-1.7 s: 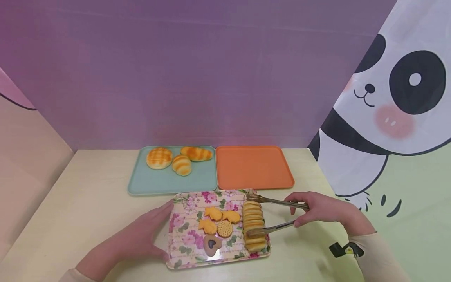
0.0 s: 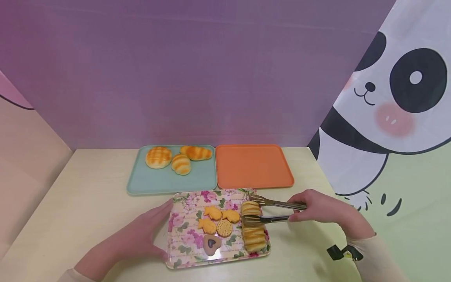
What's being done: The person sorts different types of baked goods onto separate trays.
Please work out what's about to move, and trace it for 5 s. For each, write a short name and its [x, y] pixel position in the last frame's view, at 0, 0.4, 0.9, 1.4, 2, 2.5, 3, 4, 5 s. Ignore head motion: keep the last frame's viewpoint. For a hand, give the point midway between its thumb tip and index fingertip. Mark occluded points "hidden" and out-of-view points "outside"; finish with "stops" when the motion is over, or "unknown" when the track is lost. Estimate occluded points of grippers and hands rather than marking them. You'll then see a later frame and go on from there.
metal tongs: [275, 211] [271, 212] [271, 211] [271, 204] [246, 176] [228, 168] [222, 165] [218, 169] [219, 168]
long ridged bread roll: [253, 226] [252, 227] [252, 227] [251, 220] [227, 187] [208, 176] [202, 170] [199, 173] [198, 173]
right hand: [280, 214] [276, 216] [276, 215] [278, 208] [254, 182] [233, 175] [223, 173] [219, 178] [221, 181]

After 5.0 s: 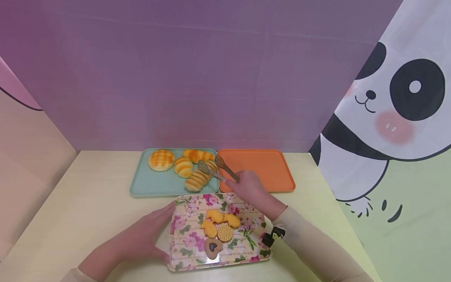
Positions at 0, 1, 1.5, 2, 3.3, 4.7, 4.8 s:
metal tongs: [221, 172] [226, 181] [238, 198] [242, 207] [239, 213] [241, 204] [241, 202]
fish-shaped cookie: [215, 215] [215, 215] [215, 215] [215, 215] [215, 215] [216, 203] [216, 201]
right hand: [223, 184] [231, 187] [242, 202] [246, 207] [243, 212] [245, 204] [246, 202]

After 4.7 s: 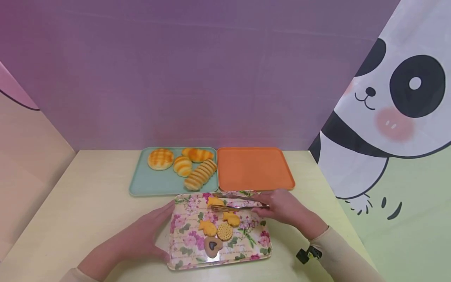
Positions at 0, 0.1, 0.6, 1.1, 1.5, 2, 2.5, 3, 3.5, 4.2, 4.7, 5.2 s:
metal tongs: [240, 203] [240, 201] [245, 183] [246, 164] [244, 157] [243, 156] [242, 157] [241, 157] [239, 158] [242, 160] [245, 165] [253, 189]
fish-shaped cookie: [216, 202] [216, 200] [221, 180] [227, 161] [226, 153] stops
right hand: [245, 203] [245, 201] [249, 187] [250, 169] [247, 161] [245, 160] [244, 162] [242, 163] [242, 166] [245, 168] [248, 174] [258, 194]

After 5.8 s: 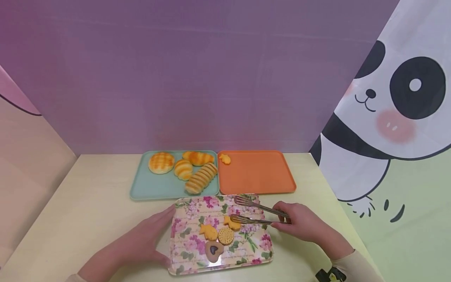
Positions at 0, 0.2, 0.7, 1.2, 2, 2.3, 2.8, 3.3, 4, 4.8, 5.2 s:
metal tongs: [261, 214] [259, 217] [258, 221] [257, 222] [257, 211] [259, 200] [257, 178] [253, 165] [248, 162] stops
fish-shaped cookie: [233, 223] [233, 223] [233, 223] [232, 220] [233, 207] [237, 191] [240, 168] [239, 157] stops
right hand: [265, 217] [264, 221] [263, 224] [262, 225] [262, 216] [264, 208] [259, 186] [254, 176] [248, 173] stops

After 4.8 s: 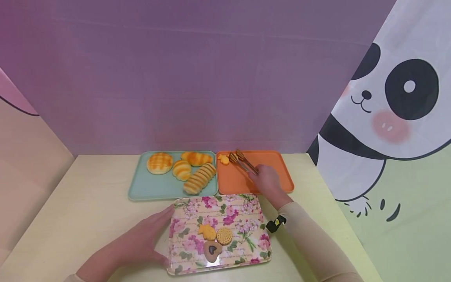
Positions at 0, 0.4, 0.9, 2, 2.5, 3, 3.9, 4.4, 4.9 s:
metal tongs: [245, 163] [245, 163] [244, 161] [249, 175] [244, 190] [239, 210] [231, 229] [230, 231] [229, 226]
right hand: [244, 174] [244, 174] [244, 173] [250, 184] [250, 197] [244, 213] [238, 231] stops

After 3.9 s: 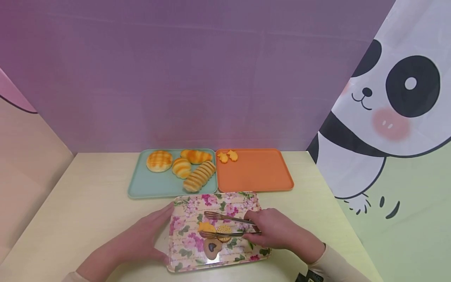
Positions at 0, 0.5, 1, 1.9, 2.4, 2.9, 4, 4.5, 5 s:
metal tongs: [231, 226] [229, 229] [229, 224] [239, 203] [250, 183] [255, 169] [257, 160] [254, 161] [253, 161]
fish-shaped cookie: [207, 229] [207, 228] [206, 224] [216, 199] [230, 176] [240, 162] [245, 153] stops
right hand: [238, 229] [239, 231] [238, 228] [246, 207] [255, 190] [259, 178] [257, 169] [255, 171] [254, 172]

